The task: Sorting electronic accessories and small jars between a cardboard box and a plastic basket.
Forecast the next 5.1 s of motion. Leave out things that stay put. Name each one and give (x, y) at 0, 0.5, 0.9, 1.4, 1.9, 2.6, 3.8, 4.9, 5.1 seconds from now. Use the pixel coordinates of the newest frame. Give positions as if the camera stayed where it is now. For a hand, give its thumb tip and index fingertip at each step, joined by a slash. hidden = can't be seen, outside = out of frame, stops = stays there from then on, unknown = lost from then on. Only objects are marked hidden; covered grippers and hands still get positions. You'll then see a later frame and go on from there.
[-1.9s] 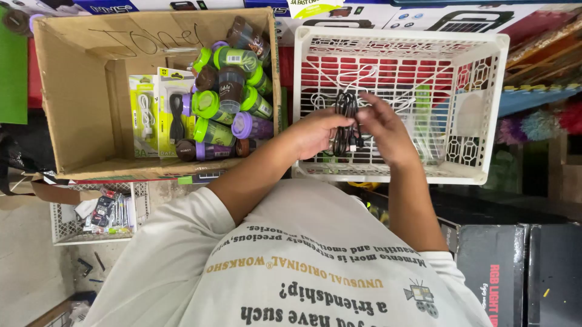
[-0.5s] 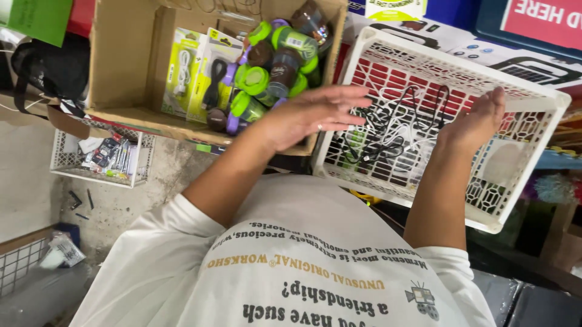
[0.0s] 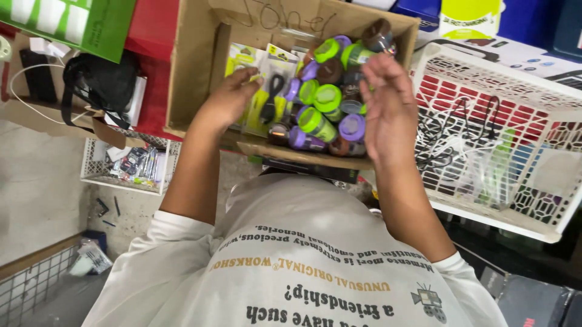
yellow and white cable packaging card: (276, 84) (277, 76) (267, 78) (286, 41) (381, 77) (475, 120) (497, 81) (515, 33) (515, 33)
black USB cable: (272, 98) (277, 84) hidden hidden hidden hidden (542, 133) (508, 138) (500, 135)
clear plastic blister tray: hidden hidden hidden hidden hidden hidden (539, 135) (512, 136) (499, 138)
left hand: (260, 81)/(258, 72) (274, 117)/(278, 112) (271, 117)/(269, 104) (284, 91)/(287, 45) (361, 164)/(390, 97) (436, 183)/(479, 151) (409, 72)/(428, 82) (445, 8)/(430, 27) (471, 85)/(470, 84)
right hand: (379, 89)/(383, 59) (281, 78)/(283, 79) (282, 78)/(275, 77) (302, 71)/(295, 53) (395, 91)/(382, 70) (483, 123)/(469, 93) outside/(563, 113) (537, 137)/(512, 119) (522, 130)/(507, 110)

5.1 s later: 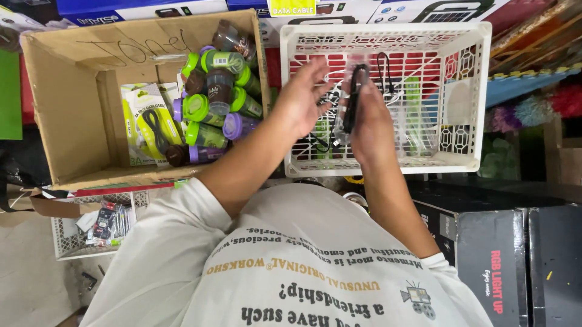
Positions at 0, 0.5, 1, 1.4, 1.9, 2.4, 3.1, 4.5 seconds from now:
black USB cable: (353, 98) (317, 116) (330, 114) (315, 104) (332, 99) (349, 106) (354, 102) (329, 99)
clear plastic blister tray: (350, 102) (334, 92) (359, 110) (388, 116) (423, 122) (415, 122) stops
left hand: (316, 60)/(324, 58) (297, 90)/(322, 90) (334, 108)/(337, 97) (316, 101)/(319, 97) (324, 104)/(327, 90) (347, 121)/(344, 107) (344, 118)/(352, 112) (326, 120)/(320, 114)
right hand: (367, 88)/(355, 73) (328, 107)/(341, 79) (356, 113)/(363, 99) (332, 149)/(330, 144) (416, 133)/(436, 119) (354, 111)/(360, 105) (379, 93)/(383, 94) outside

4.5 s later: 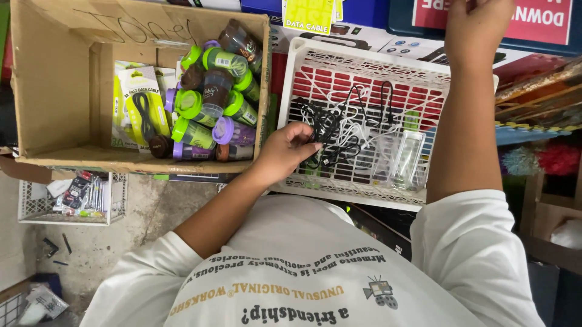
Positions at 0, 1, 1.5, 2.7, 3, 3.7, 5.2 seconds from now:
black USB cable: (326, 129) (316, 115) (321, 121) hidden hidden hidden hidden
yellow and white cable packaging card: (143, 109) (143, 109) (143, 109) (138, 114) (131, 130) (111, 98) (191, 101)
black USB cable: (145, 115) (145, 115) (145, 115) (147, 125) (141, 119) (124, 103) (324, 73)
left hand: (319, 147)/(314, 141) (309, 126)/(297, 131) (295, 125)/(292, 103) (148, 128)/(145, 106) (134, 136)/(137, 134) (96, 113)/(87, 86) (171, 153)/(177, 134)
right hand: outside/(463, 6) (452, 114)/(450, 111) (402, 107)/(413, 90) (122, 133)/(113, 108) (121, 115)/(122, 108) (129, 108)/(133, 78) (340, 68)/(331, 51)

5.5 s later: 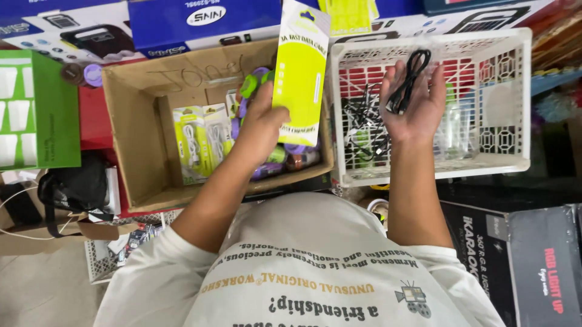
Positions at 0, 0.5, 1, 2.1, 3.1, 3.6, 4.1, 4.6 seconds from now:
yellow and white cable packaging card: (301, 74) (339, 5) outside (331, 24) stops
black USB cable: (407, 82) (407, 90) (377, 87) (369, 108) (372, 110) (380, 121) (358, 117) (351, 121)
clear plastic blister tray: (409, 82) (409, 93) (379, 90) (460, 124) (449, 129) stops
left hand: (286, 114)/(293, 91) (335, 39)/(314, 7) (343, 33)/outside (370, 107)/(375, 98) (371, 122)/(374, 109) (372, 125)/(370, 127) (349, 118)/(353, 114) (349, 132)/(353, 119)
right hand: (448, 70)/(420, 60) (425, 74)/(409, 68) (406, 72)/(379, 68) (450, 136)/(467, 123) (382, 119)/(381, 117) (415, 111)/(414, 112) (457, 68)/(461, 70) outside

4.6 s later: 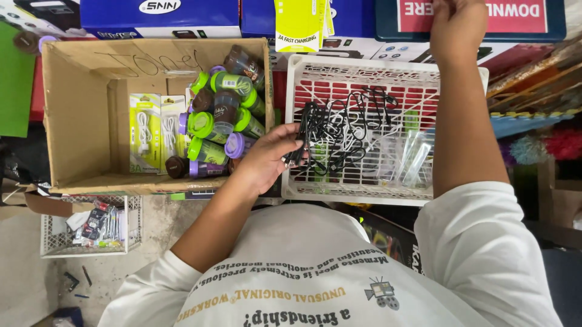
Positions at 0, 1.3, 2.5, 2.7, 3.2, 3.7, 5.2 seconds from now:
black USB cable: (305, 132) (338, 128) (308, 139) hidden hidden hidden hidden
yellow and white 3A cable packaging card: (145, 133) (145, 133) (145, 133) (145, 133) (147, 135) (146, 134) (246, 92)
left hand: (298, 142)/(306, 130) (306, 121)/(304, 120) (212, 110)/(213, 98) (161, 103)/(154, 87) (137, 92)/(152, 97) (145, 89)/(148, 95) (253, 150)/(262, 107)
right hand: (443, 4)/outside (392, 138)/(387, 130) (331, 89)/(326, 80) (275, 87)/(267, 83) (148, 100)/(149, 99) (141, 100)/(150, 98) (299, 81)/(283, 69)

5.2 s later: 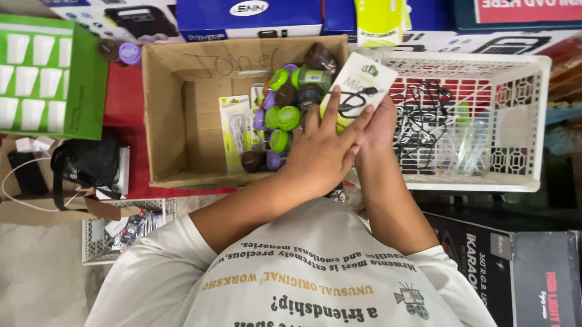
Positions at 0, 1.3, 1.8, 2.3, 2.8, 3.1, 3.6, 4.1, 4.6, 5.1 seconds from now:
yellow and white 3A cable packaging card: (356, 95) (418, 27) (423, 47) stops
white USB cable: hidden (463, 118) (410, 123) (394, 130) (426, 132) (425, 127) (430, 124) (417, 138) (460, 104) (443, 98)
clear plastic blister tray: hidden (472, 116) (428, 126) (483, 147) (503, 151) (523, 154) stops
left hand: (354, 150)/(374, 109) (385, 18)/outside (399, 103)/(416, 109) (402, 139)/(405, 126) (413, 144)/(424, 99) (414, 140)/(421, 121) (410, 141)/(427, 121) (408, 124)/(395, 143) (376, 98)/(374, 101) (332, 81)/(339, 74)
right hand: (379, 84)/(363, 72) (485, 109)/(469, 97) (424, 114)/(432, 99) (488, 133)/(506, 125) (474, 120)/(486, 103) (435, 140)/(438, 126) (428, 137)/(437, 132) (452, 129)/(461, 126) (564, 116)/(561, 117) (555, 120)/(544, 115)

